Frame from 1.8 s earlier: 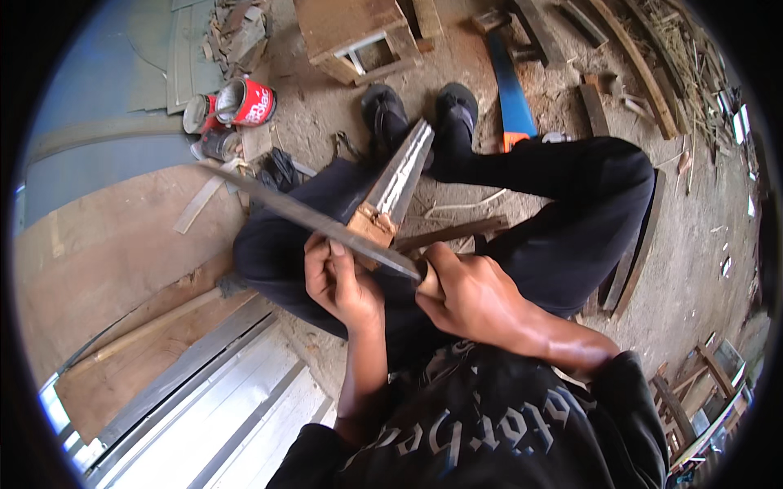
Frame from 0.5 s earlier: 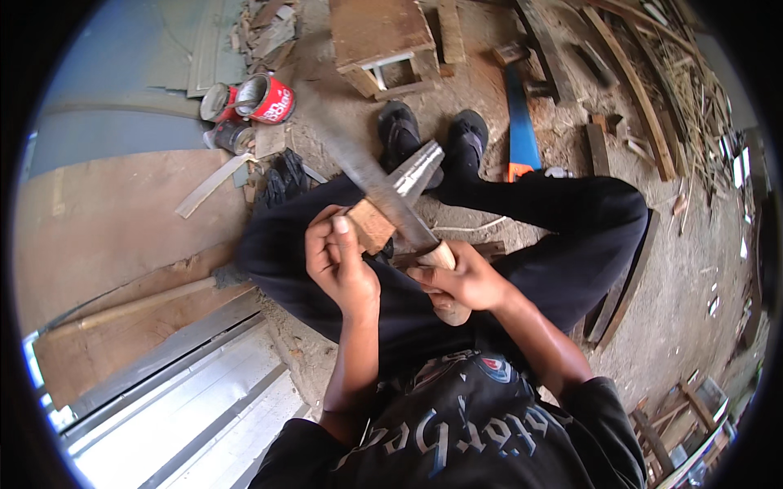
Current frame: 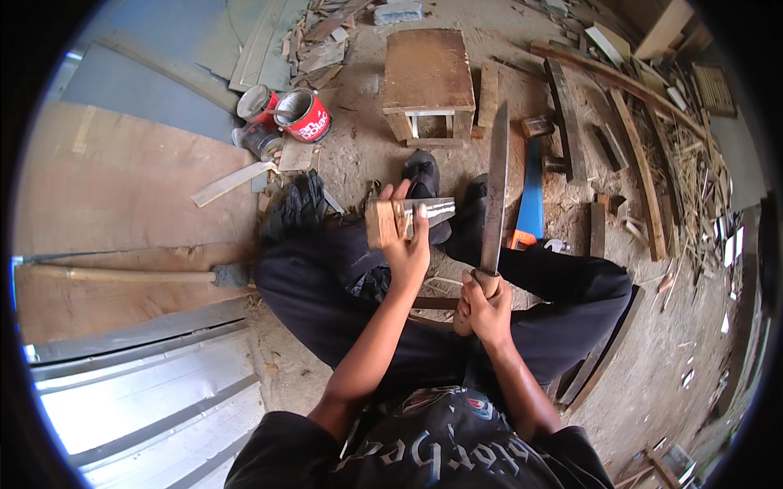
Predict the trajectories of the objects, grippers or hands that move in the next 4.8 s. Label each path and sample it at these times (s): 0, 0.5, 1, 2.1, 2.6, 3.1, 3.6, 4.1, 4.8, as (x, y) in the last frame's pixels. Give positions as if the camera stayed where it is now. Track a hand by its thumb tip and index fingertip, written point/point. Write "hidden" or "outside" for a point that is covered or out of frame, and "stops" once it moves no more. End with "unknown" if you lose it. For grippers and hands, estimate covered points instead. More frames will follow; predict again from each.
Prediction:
machete with a wooden handle: (494, 214) (552, 200) (430, 223) (439, 232) (531, 214) (602, 162) (481, 97) (483, 125) (597, 154)
dark wooden beam with white streaks and a carved end: (412, 216) (424, 152) (463, 200) (473, 217) (493, 234) (427, 215) (457, 201) (456, 216) (432, 176)
left hand: (424, 210)/(393, 187) (442, 120)/(428, 101) (499, 199)/(470, 168) (504, 241)/(489, 206) (511, 222)/(502, 211) (457, 180)/(441, 171) (482, 204)/(449, 176) (479, 223)/(461, 196) (466, 130)/(426, 95)
right hand: (465, 275)/(471, 286) (508, 277)/(517, 281) (542, 242)/(552, 231) (551, 227)/(555, 213) (611, 227)/(612, 218) (574, 242)/(575, 240) (461, 203)/(481, 187) (467, 217)/(477, 212) (577, 185)/(559, 198)

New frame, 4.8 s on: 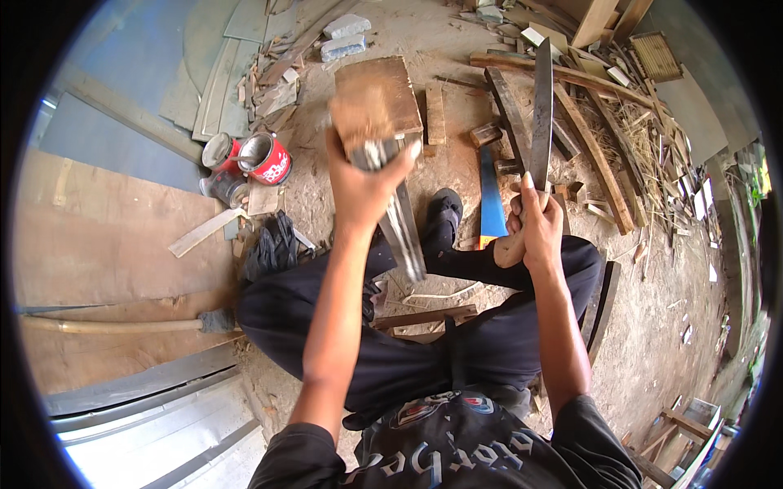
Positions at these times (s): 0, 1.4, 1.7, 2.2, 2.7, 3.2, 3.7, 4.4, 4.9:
machete with a wooden handle: (540, 147) (526, 228) (515, 222) (465, 155) (449, 128) (455, 142) (458, 152) (476, 117) (447, 134)
dark wooden beam with white streaks and a carved end: (389, 196) (359, 114) (360, 117) (362, 122) (367, 124) stops
left hand: (413, 149)/(374, 124) (431, 128)/(439, 96) (430, 126)/(433, 96) (430, 126)/(412, 103) (433, 129)/(412, 106) (435, 131)/(413, 109) (434, 129)/(414, 109) (430, 124)/(407, 105) (431, 121)/(408, 104)
right hand: (525, 179)/(512, 195) (508, 250)/(506, 265) (498, 248)/(496, 263) (458, 188)/(466, 201) (451, 159)/(457, 172) (454, 172)/(456, 180) (453, 175)/(461, 184) (470, 140)/(476, 143) (448, 165)/(454, 174)

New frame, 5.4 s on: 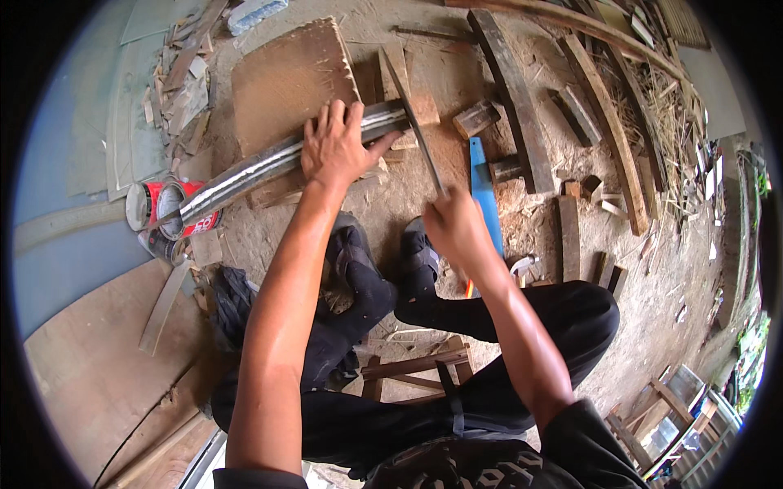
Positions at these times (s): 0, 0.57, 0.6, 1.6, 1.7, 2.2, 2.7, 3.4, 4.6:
machete with a wooden handle: (422, 144) (432, 162) (425, 145) (422, 85) (436, 63) (410, 116) (435, 129) (506, 234) (448, 381)
dark wooden beam with white streaks and a carved end: (294, 152) (295, 152) (295, 153) (287, 151) (290, 148) (290, 146) (290, 147) (282, 168) (367, 354)
left hand: (396, 136)/(356, 106) (395, 133)/(357, 106) (397, 131)/(357, 105) (392, 123)/(346, 100) (394, 122)/(349, 98) (393, 123)/(351, 100) (392, 122)/(348, 102) (382, 149)/(347, 109) (330, 374)/(335, 315)
right hand: (430, 207)/(438, 215) (445, 229)/(454, 236) (440, 210)/(450, 217) (431, 157)/(444, 152) (430, 159)/(441, 155) (425, 174)/(433, 176) (437, 178)/(447, 183) (483, 280)/(485, 281) (430, 434)/(439, 414)

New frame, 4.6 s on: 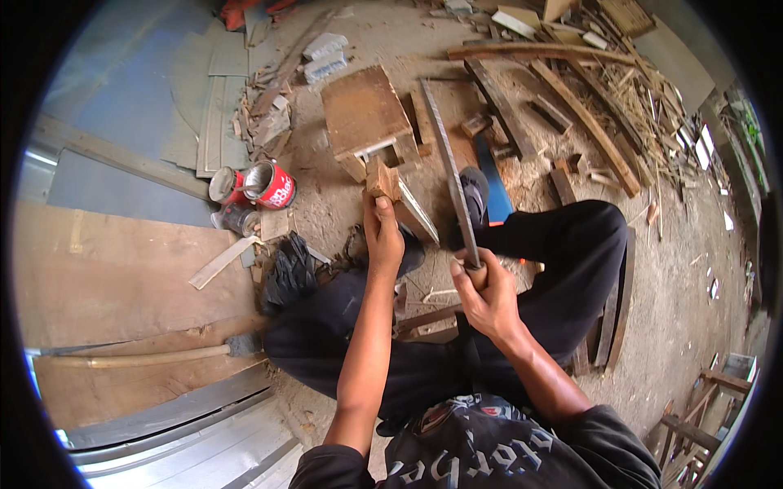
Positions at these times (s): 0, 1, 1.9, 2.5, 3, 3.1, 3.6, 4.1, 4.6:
machete with a wooden handle: (456, 189) (427, 216) (410, 193) (408, 215) (433, 183) (435, 197) (416, 196) (410, 234) (426, 193)
dark wooden beam with white streaks and a carved end: (404, 205) (434, 211) (434, 222) (434, 227) (435, 227) (434, 224) (435, 227) (431, 234) (437, 234)
left hand: (377, 199)/(384, 184) (418, 230)/(391, 191) (434, 256)/(396, 215) (433, 264)/(396, 223) (434, 262)/(396, 220) (435, 262)/(397, 219) (432, 267)/(395, 225) (431, 277)/(394, 232) (443, 280)/(405, 235)
right hand: (454, 268)/(462, 259) (443, 284)/(451, 261) (448, 295)/(458, 264) (445, 294)/(457, 273) (461, 283)/(464, 262) (460, 285)/(463, 265) (450, 300)/(459, 275) (449, 306)/(457, 290) (464, 304)/(470, 279)

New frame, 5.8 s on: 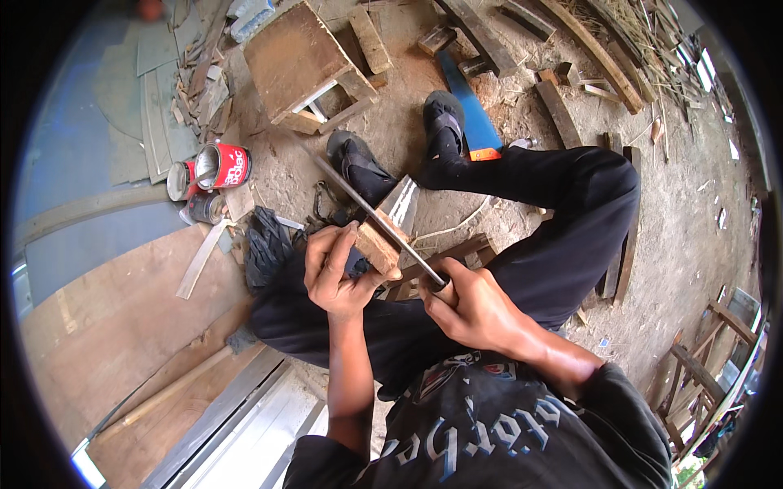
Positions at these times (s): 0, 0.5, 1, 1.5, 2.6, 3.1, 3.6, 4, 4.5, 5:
machete with a wooden handle: (377, 219) (394, 155) (375, 170) (344, 234) (311, 258) (337, 253) (315, 267) (345, 257) (303, 284) (340, 261)
dark wooden beam with white streaks and a carved end: (394, 214) (387, 217) (344, 179) (372, 212) (375, 214) (369, 219) (373, 219) (369, 223) (374, 225) (373, 229)
left hand: (406, 270)/(354, 224) (396, 268)/(343, 220) (317, 202)/(272, 173) (368, 276)/(311, 238) (366, 278)/(311, 243) (366, 292)/(308, 252) (364, 296)/(311, 259) (361, 299)/(313, 260) (374, 296)/(313, 263) (374, 304)/(315, 272)
right hand: (432, 299)/(434, 276) (431, 300)/(429, 278) (416, 277)/(416, 250) (415, 303)/(415, 272) (420, 318)/(422, 288) (422, 315)/(424, 291) (425, 323)/(426, 298) (430, 318)/(429, 294) (422, 325)/(419, 296) (420, 314)/(420, 293)

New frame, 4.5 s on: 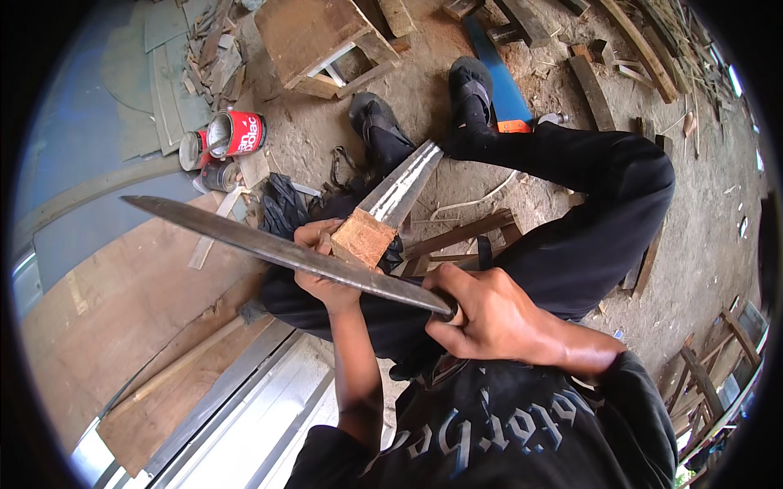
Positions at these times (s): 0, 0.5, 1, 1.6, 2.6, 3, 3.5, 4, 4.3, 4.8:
machete with a wooden handle: (312, 262) (353, 236) (309, 284) (303, 275) (352, 252) (352, 258) (357, 249) (312, 300) (317, 299) (330, 289)
dark wooden beam with white streaks and a carved end: (391, 198) (391, 202) (394, 206) (395, 206) (399, 216) stops
left hand: (389, 275)/(324, 239) (389, 283)/(326, 249) (396, 286)/(334, 248) (384, 272)/(331, 249) (401, 285)/(342, 261) (381, 280)/(342, 260) (396, 287)/(335, 260) (394, 294)/(337, 262) (383, 279)/(337, 256) (390, 296)/(342, 265)
right hand: (439, 311)/(438, 278) (438, 297)/(439, 273) (434, 317)/(437, 291) (434, 321)/(433, 288) (447, 309)/(450, 283) (445, 313)/(448, 287) (452, 307)/(451, 282) (444, 318)/(446, 290) (443, 319)/(447, 292) (437, 321)/(440, 296)

